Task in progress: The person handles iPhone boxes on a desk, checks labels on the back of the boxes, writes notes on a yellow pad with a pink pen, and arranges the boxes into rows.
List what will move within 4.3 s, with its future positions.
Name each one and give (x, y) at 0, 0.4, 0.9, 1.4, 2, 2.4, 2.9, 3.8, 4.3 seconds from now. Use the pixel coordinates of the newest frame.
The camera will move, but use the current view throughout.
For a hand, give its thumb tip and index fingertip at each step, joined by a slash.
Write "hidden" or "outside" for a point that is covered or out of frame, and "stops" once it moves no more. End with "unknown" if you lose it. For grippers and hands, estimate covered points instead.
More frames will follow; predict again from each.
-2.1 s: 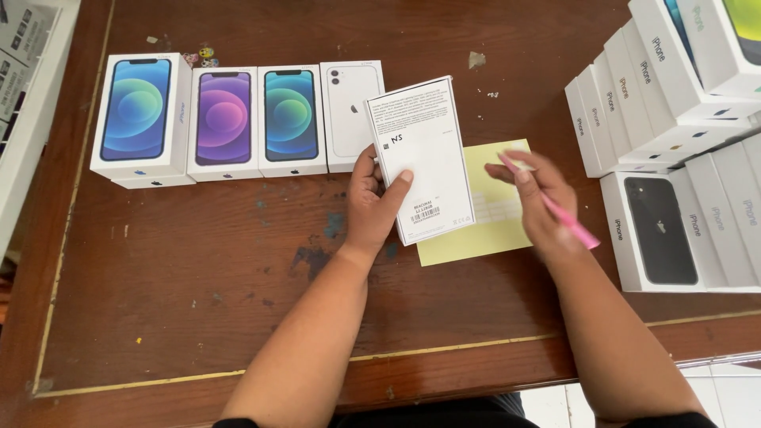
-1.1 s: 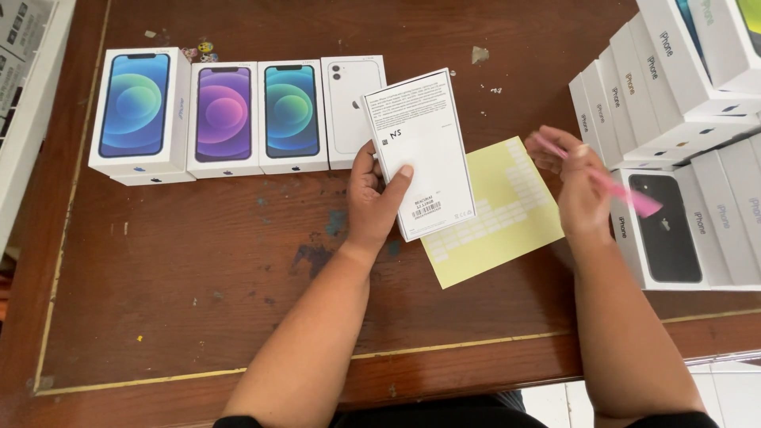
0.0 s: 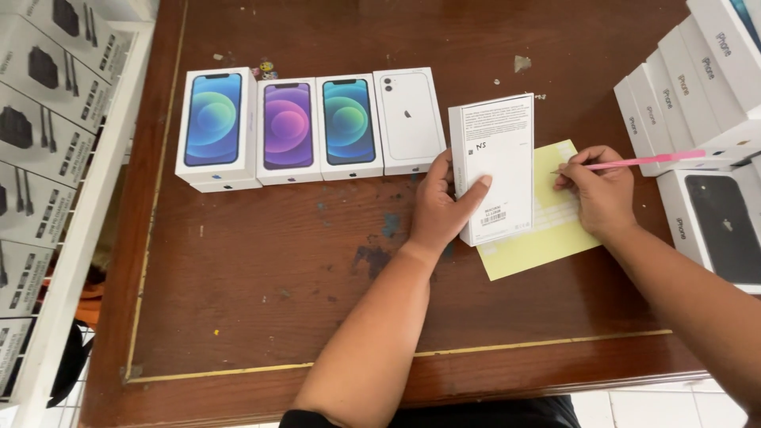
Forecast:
pink pen: (630, 162) (636, 165) (654, 158) (643, 162) (643, 160) (641, 161) (645, 160) (647, 159) (651, 159)
left hand: (485, 181)/(475, 152) (483, 176)/(469, 148) (474, 167)/(452, 139) stops
right hand: (561, 166)/(578, 165) (568, 163)/(585, 164) (616, 141)/(621, 147) (578, 164)/(589, 180) (572, 162)/(585, 178) (571, 167)/(582, 181) (571, 161)/(585, 176) (577, 163)/(587, 176) (581, 165)/(589, 176)

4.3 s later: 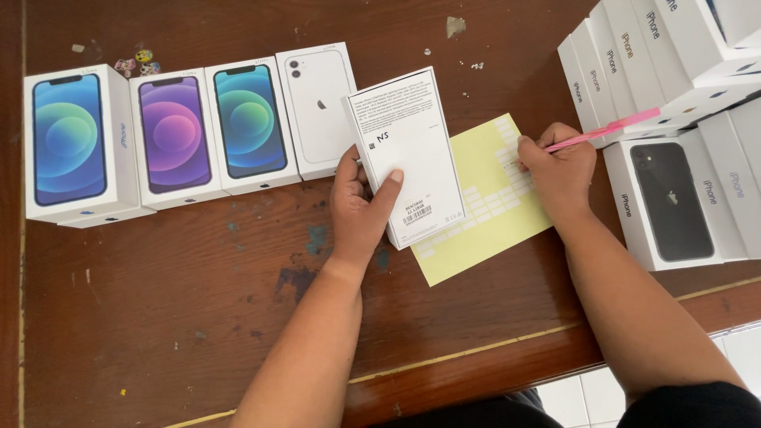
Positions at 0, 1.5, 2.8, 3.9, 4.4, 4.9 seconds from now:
pink pen: (594, 133) (595, 134) (560, 127) (581, 147) stops
yellow sticker sheet: (480, 200) (480, 200) (480, 200) (489, 201) (494, 209) (500, 215)
right hand: (522, 145)/(531, 157) (526, 145)/(531, 156) (536, 167)/(544, 145) (506, 185)/(518, 167) (508, 188)/(517, 169) (507, 191)/(515, 173)

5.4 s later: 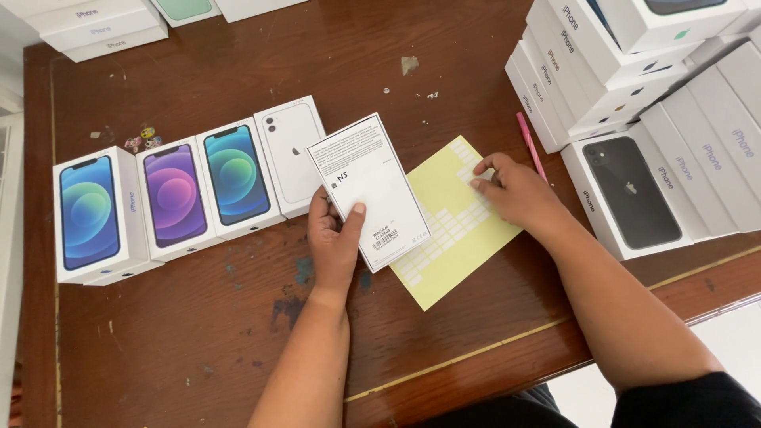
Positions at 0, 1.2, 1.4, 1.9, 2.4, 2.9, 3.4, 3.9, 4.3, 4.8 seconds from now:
green iPhone box: (370, 191) (381, 193) (403, 187) (386, 214) (377, 231) (330, 215) (425, 189) (400, 202) (376, 192) (399, 193)
small white sticker: hidden (480, 164) (468, 129) (443, 149) (407, 179) (375, 158) (469, 69) (468, 72) (445, 136) (439, 147)
left hand: (358, 204)/(336, 176) (365, 204)/(348, 176) (384, 210)/(368, 177) (374, 220)/(376, 204) (373, 228)/(374, 207) (342, 236)/(318, 201) (351, 216)/(371, 202) (398, 230)/(372, 187) (389, 228)/(344, 188) (410, 238)/(370, 189)
right hand: (479, 187)/(481, 179) (490, 171)/(484, 170) (471, 199)/(478, 132) (415, 281)/(416, 260) (410, 182)/(419, 166) (391, 169)/(387, 161) (460, 129)/(482, 79) (442, 150)/(479, 78) (452, 137)/(460, 126) (443, 152)/(452, 139)

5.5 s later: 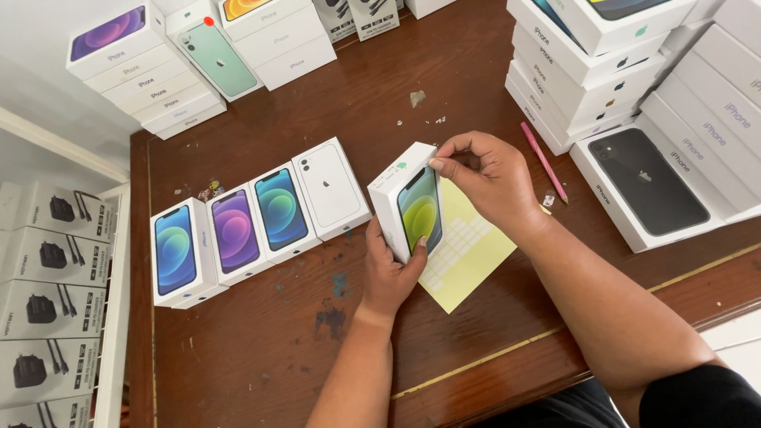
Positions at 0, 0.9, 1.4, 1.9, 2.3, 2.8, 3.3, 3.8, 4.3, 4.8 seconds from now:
right hand: (434, 161)/(440, 155) (435, 159)/(443, 153) (436, 158)/(444, 149) (444, 152)/(446, 144) (433, 161)/(437, 145) (418, 181)/(434, 147) (439, 152)/(438, 147) (441, 154)/(440, 149) (439, 160)/(441, 151) (425, 174)/(440, 151)

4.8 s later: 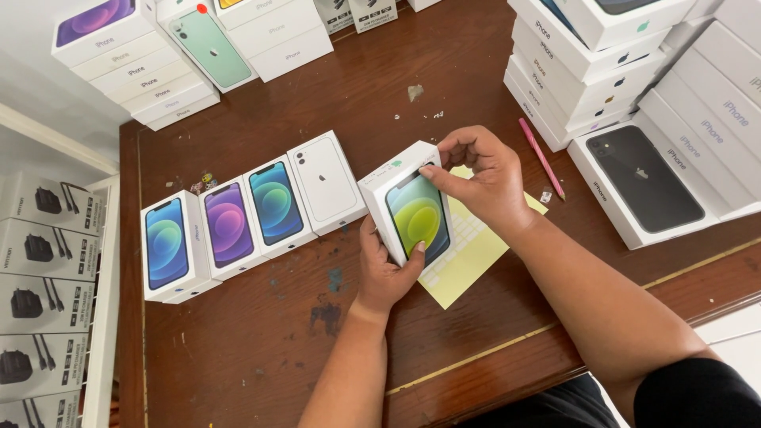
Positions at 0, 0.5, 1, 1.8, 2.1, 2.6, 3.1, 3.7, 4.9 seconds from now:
green iPhone box: (407, 207) (407, 208) (408, 209) (397, 209) (379, 217) (397, 220) (288, 178) (200, 224) (218, 213)
left hand: (422, 246)/(384, 203) (421, 246)/(384, 205) (421, 247)/(383, 204) (373, 214)/(364, 192) (357, 221)/(355, 200) (366, 214)/(366, 196) (280, 236)/(259, 243) (234, 256)/(218, 276) (272, 246)/(220, 281)
right hand: (425, 167)/(441, 144) (441, 147)/(444, 144) (441, 148)/(440, 142) (393, 193)/(400, 154) (383, 209)/(391, 163) (403, 195)/(403, 143) (296, 139)/(310, 113) (197, 195)/(187, 172) (216, 177)/(225, 147)

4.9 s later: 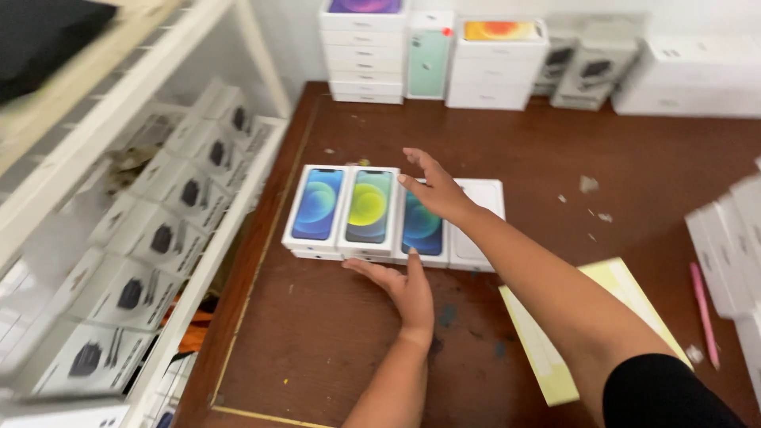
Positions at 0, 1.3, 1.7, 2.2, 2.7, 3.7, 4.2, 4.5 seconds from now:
pink pen: (705, 314) (705, 314) (705, 314) (705, 314) (705, 314) (656, 283) (633, 268) (645, 310)
yellow sticker sheet: (577, 329) (577, 329) (577, 329) (577, 329) (577, 329) (577, 329) (594, 327) (600, 325)
black iPhone box: outside outside outside outside outside (725, 335) (522, 278) (533, 283)
left hand: (412, 255)/(350, 260) outside outside outside/(754, 304) outside/(758, 295) (717, 352)/(636, 279) (515, 272)/(501, 255) (518, 273)/(508, 253)
right hand: (397, 175)/(407, 151) outside outside outside outside (733, 350)/outside (624, 296)/(639, 280) (647, 308)/(642, 282)

